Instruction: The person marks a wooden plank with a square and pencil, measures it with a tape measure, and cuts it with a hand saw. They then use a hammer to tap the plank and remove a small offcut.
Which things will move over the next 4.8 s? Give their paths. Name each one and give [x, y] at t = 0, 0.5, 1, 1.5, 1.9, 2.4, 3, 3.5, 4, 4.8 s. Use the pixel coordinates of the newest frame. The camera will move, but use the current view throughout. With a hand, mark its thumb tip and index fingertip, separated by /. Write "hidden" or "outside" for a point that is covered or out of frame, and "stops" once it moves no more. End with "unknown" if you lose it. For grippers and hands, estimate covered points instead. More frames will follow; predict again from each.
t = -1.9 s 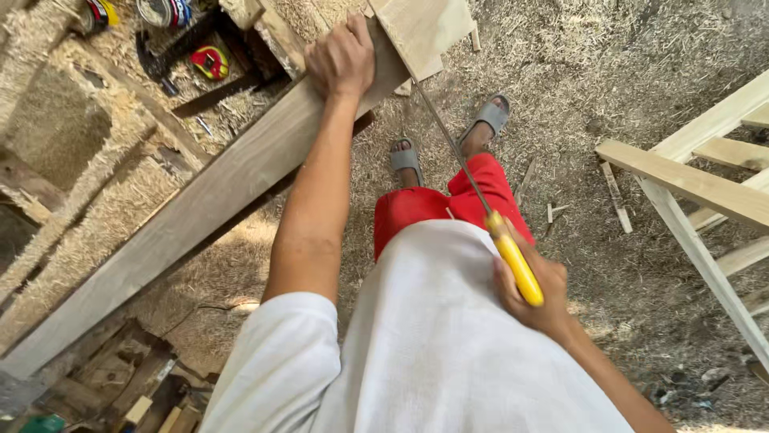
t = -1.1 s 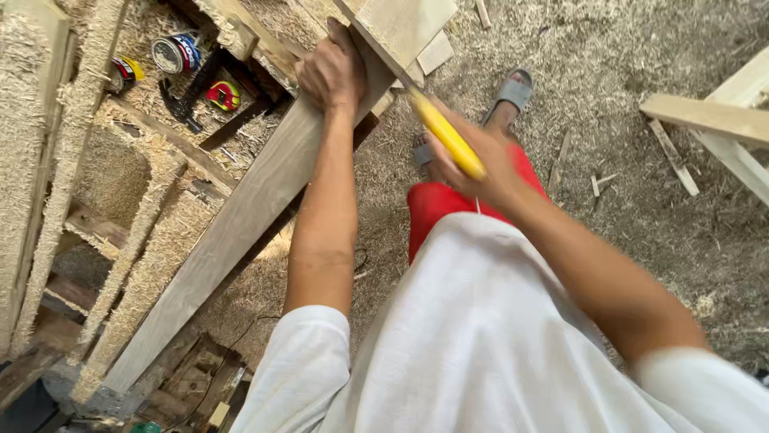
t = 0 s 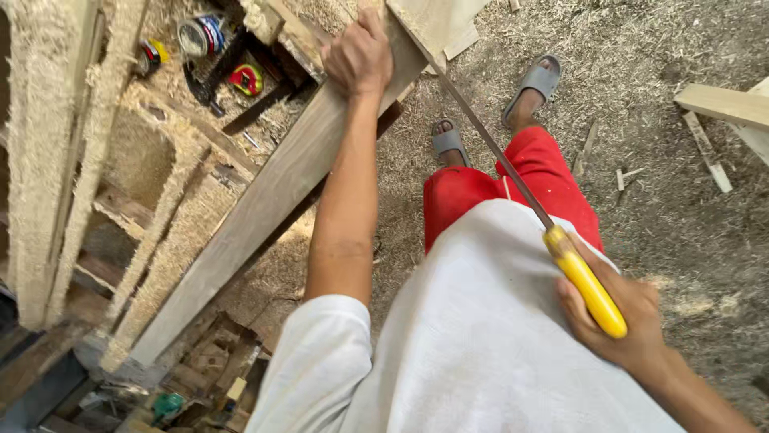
hand saw with yellow handle: [517, 183] [498, 158] [404, 33] [378, 24] [509, 172] [514, 188] [506, 173] [385, 15] outside [457, 102]
left hand: [365, 0]/[373, 40] outside/[371, 38] [357, 1]/[366, 45] [357, 0]/[363, 46] [357, 9]/[368, 49] [359, 8]/[357, 33] outside/[375, 36] outside/[379, 44] outside/[379, 35] outside/[379, 37]
right hand: [553, 271]/[556, 222] [528, 241]/[540, 198] [417, 101]/[425, 54] [369, 32]/[382, 5] [535, 254]/[540, 208] [546, 274]/[558, 233] [520, 230]/[523, 194] [432, 98]/[440, 75] [347, 21]/[390, 27] [480, 160]/[486, 124]

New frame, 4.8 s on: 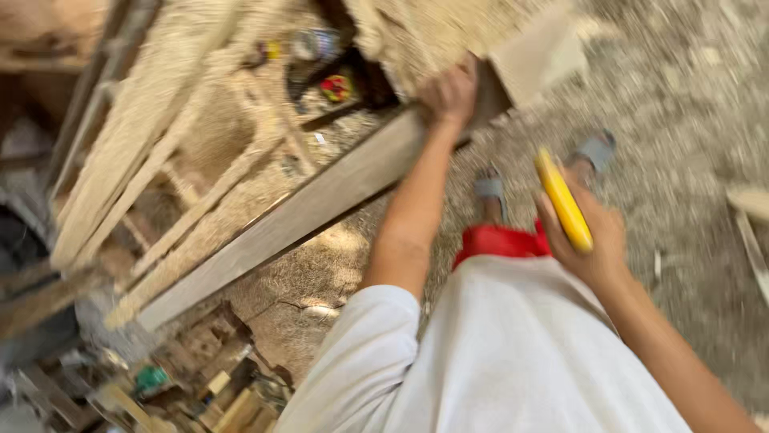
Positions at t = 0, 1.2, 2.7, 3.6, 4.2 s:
hand saw with yellow handle: [535, 147] [496, 90] [567, 244] hidden hidden
left hand: [474, 43]/[468, 80] [456, 48]/[448, 78] [455, 53]/[443, 81] [466, 70]/[440, 45] [455, 66]/[439, 69]
right hand: [544, 202]/[557, 172] [493, 160]/[516, 116] [563, 321]/[588, 280] unknown

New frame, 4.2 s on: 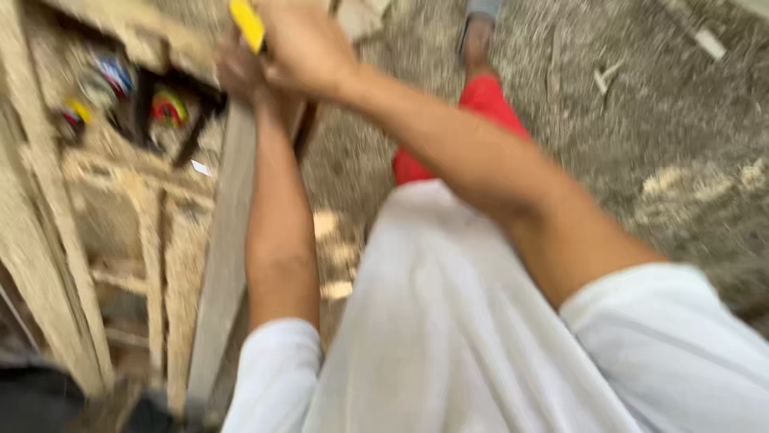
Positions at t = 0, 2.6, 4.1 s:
long tapered wooden plank: [228, 229] [226, 247] [249, 196]
left hand: [244, 8]/[235, 21] [227, 20]/[255, 53] [396, 127]/[414, 122]

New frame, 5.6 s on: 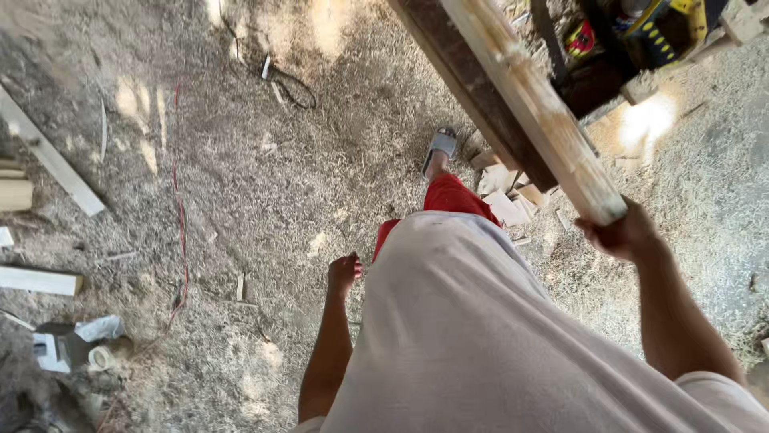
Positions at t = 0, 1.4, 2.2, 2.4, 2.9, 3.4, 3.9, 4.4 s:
black-handled claw hammer: hidden outside [560, 270] [571, 269] [569, 264] [577, 267] [601, 263] [564, 262]
long tapered wooden plank: [523, 78] outside [474, 17] [472, 22] [471, 32] [476, 26] [474, 24] [467, 15]
long tapered wooden plank: [509, 89] outside [468, 19] [467, 26] [472, 38] [474, 32] [471, 30] [465, 24]
left hand: [358, 247]/[364, 254] outside [500, 143]/[560, 105] [511, 145]/[564, 113] [504, 141]/[556, 110] [511, 139]/[564, 110] [509, 141]/[562, 109] [501, 144]/[556, 109]
right hand: [619, 190]/[593, 205] outside [567, 289]/[566, 271] [582, 280]/[573, 262] [577, 271]/[568, 258] [585, 265]/[567, 255] [594, 263]/[569, 266] [577, 260]/[555, 256]

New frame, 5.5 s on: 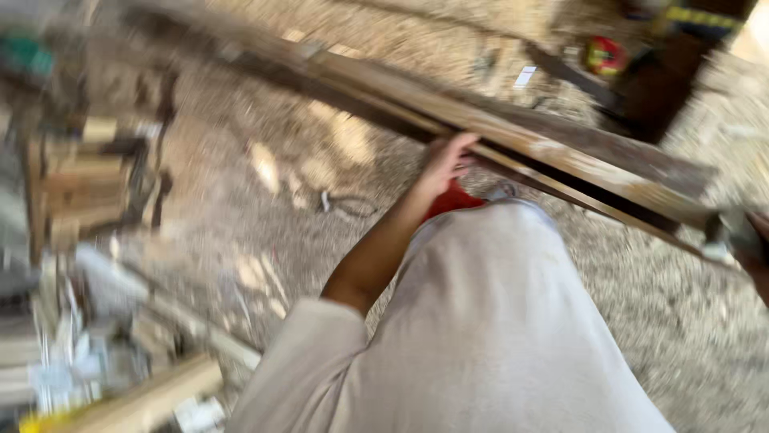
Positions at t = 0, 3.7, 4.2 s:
black-handled claw hammer: [739, 238] hidden [647, 287]
long tapered wooden plank: [402, 90] [418, 77] [450, 88]
long tapered wooden plank: [394, 114] hidden [417, 152]
left hand: [472, 137]/[468, 140] [425, 185]/[417, 199] [508, 149]/[559, 86]

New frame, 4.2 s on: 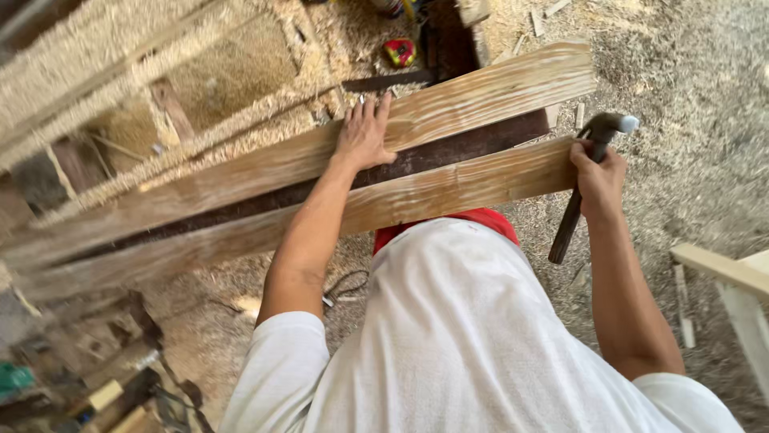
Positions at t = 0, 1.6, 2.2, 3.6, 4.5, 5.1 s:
black-handled claw hammer: [585, 174] [526, 83] [539, 88] [21, 230] [134, 219] [237, 295]
long tapered wooden plank: [318, 154] [311, 137] [281, 140] [61, 244] [92, 206] [168, 193]
long tapered wooden plank: [336, 216] [328, 202] [320, 194] [244, 216] stops
left hand: [396, 161]/[387, 92] [404, 127]/[384, 60] [405, 130]/[371, 79] [265, 342]/[275, 339] [104, 241]/[83, 222] [180, 210]/[155, 171]
right hand: [575, 146]/[574, 147] [522, 94]/[534, 94] [529, 100]/[527, 111] [25, 233]/[29, 226] [136, 236]/[152, 235] [227, 288]/[232, 299]

